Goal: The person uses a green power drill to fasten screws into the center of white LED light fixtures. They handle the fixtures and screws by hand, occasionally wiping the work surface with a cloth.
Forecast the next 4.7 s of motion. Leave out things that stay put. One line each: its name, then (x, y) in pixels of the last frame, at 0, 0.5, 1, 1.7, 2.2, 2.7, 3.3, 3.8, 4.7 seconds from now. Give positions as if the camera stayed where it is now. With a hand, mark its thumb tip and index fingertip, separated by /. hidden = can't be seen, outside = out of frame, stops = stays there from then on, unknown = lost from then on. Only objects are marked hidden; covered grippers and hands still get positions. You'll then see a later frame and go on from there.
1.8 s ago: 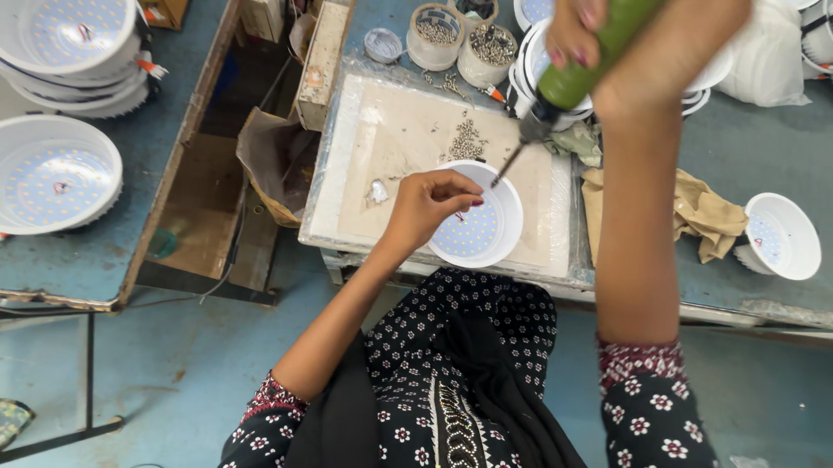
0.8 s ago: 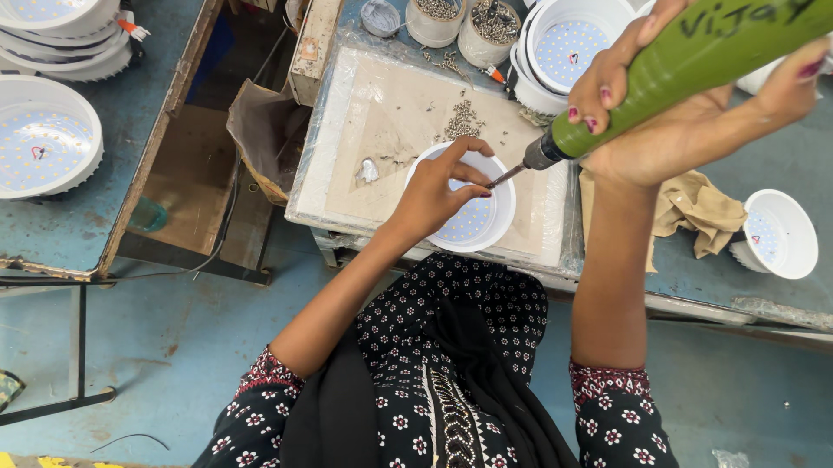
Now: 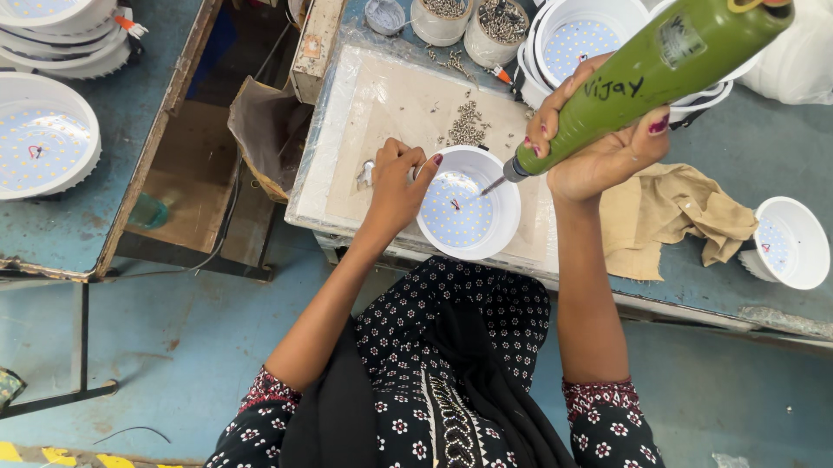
green power drill: (631, 85) (640, 79) (659, 67) (704, 68) (683, 67) (573, 42) (565, 48) (633, 53) (656, 78)
left hand: (438, 162)/(426, 173) (437, 139)/(414, 158) (470, 118)/(468, 110) (474, 183)/(476, 175) (469, 186)/(468, 173) (430, 160)/(420, 169) (430, 159)/(422, 171) (435, 132)/(422, 145) (477, 101)/(474, 93)
right hand: (681, 114)/(578, 98) (697, 103)/(586, 90) (713, 97)/(599, 83) outside/(704, 42) outside/(672, 47) (628, 84)/(528, 60) (609, 73)/(519, 66) (714, 80)/(593, 61) (746, 101)/(619, 90)

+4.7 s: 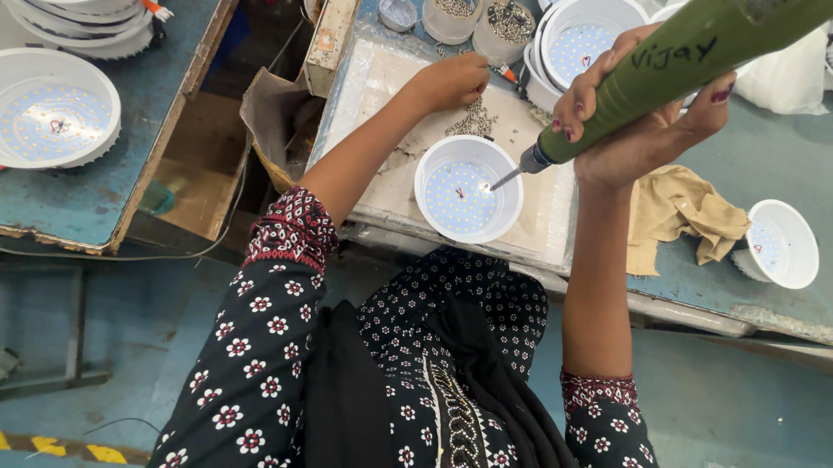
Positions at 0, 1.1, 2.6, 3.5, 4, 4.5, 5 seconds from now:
green power drill: (657, 72) (662, 114) (587, 121) (699, 122) (703, 116) (703, 138) (696, 137)
left hand: (479, 97)/(477, 89) (474, 200)/(478, 170) (437, 160)/(428, 179) (461, 110)/(461, 104) (469, 104)/(468, 100) (465, 186)/(466, 184) (464, 189)/(464, 188)
right hand: (741, 94)/(621, 82) (822, 135)/(676, 87) (630, 163)/(534, 124) (778, 166)/(639, 137) (794, 160)/(657, 125) outside/(730, 108) outside/(723, 103)

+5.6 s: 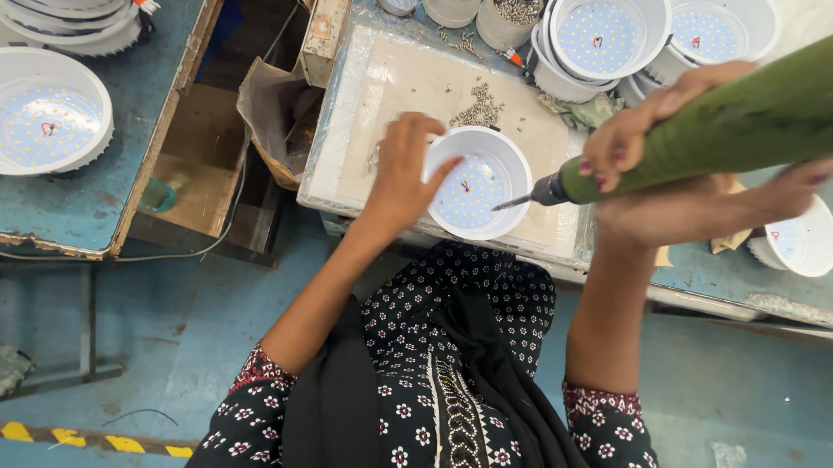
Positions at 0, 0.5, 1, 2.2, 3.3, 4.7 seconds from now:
green power drill: (690, 137) (665, 143) (652, 176) (616, 125) (607, 181) (606, 85)
left hand: (460, 162)/(441, 140) (445, 147)/(423, 168) (445, 149)/(427, 167) stops
right hand: (822, 183)/(673, 136) (726, 192)/(617, 145) (715, 226)/(611, 167) (675, 173)/(573, 116) (504, 149)/(542, 143) (548, 69)/(575, 60)

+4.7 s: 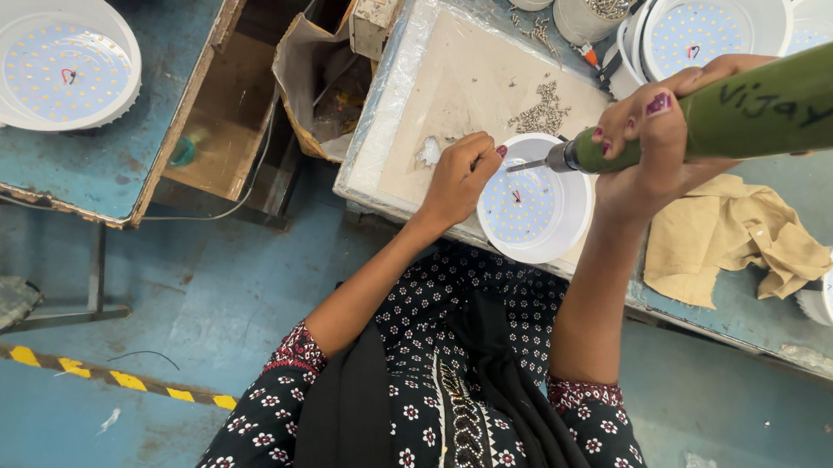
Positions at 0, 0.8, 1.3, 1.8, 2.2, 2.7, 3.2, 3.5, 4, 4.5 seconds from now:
green power drill: (716, 120) (700, 100) (757, 114) (827, 164) (786, 131) outside outside outside stops
white round LED light fixture: (534, 198) (535, 197) (534, 198) (535, 199) (533, 193) (530, 200) (541, 214) (560, 220) (540, 219) (539, 220)
left hand: (498, 154)/(479, 168) (500, 154)/(480, 167) (501, 153)/(479, 168) (501, 155)/(478, 167) (500, 150)/(478, 163) (500, 154)/(474, 168) (500, 190)/(489, 188) (504, 199)/(490, 194) (549, 217)/(510, 161) (546, 211)/(523, 157)
right hand: (664, 99)/(699, 92) (644, 93)/(698, 75) (684, 96)/(733, 66) (719, 134)/(765, 119) (692, 130)/(743, 112) (704, 120)/(727, 108) unknown

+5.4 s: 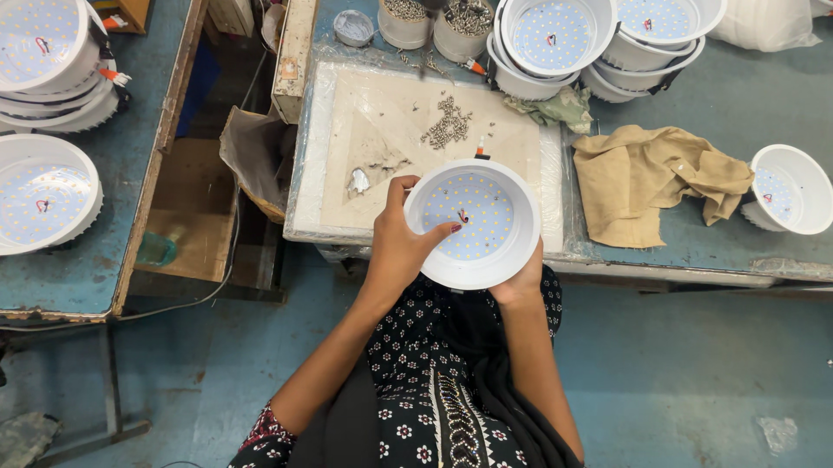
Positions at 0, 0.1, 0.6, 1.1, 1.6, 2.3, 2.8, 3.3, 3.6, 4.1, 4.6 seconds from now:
green power drill: (428, 20) (428, 20) (428, 20) (428, 20) (428, 20) (428, 20) (428, 20) outside (532, 68) (539, 62) (540, 65)
white round LED light fixture: (471, 224) (471, 223) (385, 216) (437, 210) (441, 209) (444, 199) (441, 198) (434, 204) (432, 201) (438, 201) (440, 199)
left hand: (459, 224)/(423, 185) (458, 222)/(423, 186) (428, 191)/(442, 193) (405, 183)/(405, 175) (401, 201)/(416, 160) (426, 236)/(429, 166) (432, 229)/(429, 182) (427, 228)/(425, 187) (425, 213)/(424, 186) (436, 198)/(426, 187) (438, 198)/(429, 187)
right hand: (526, 218)/(500, 201) (525, 216)/(499, 200) (489, 214)/(465, 197) (518, 208)/(488, 159) (460, 231)/(429, 223) (441, 97)/(439, 65) outside outside (694, 46)/(562, 42) (663, 37)/(550, 44) (690, 44)/(560, 42)

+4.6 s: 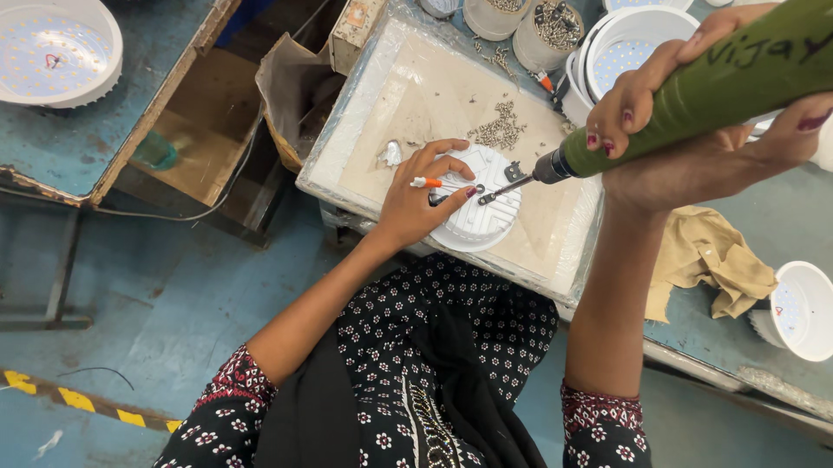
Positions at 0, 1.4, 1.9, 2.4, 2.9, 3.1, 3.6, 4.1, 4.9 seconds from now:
green power drill: (703, 88) (696, 106) (693, 85) (681, 95) (690, 82) (699, 98) (703, 108) (694, 120) (700, 122)
left hand: (471, 196)/(466, 181) (481, 224)/(443, 148) (471, 223)/(476, 134) (476, 217)/(444, 157) (459, 212)/(471, 181) (461, 206)/(461, 186) (465, 210)/(472, 196) stops
right hand: outside/(682, 78) (633, 107)/(656, 76) (631, 89)/(652, 64) (634, 92)/(659, 66) (627, 94)/(646, 68) (632, 103)/(656, 71) (643, 106)/(663, 76) (636, 109)/(665, 78) (637, 113)/(660, 83)

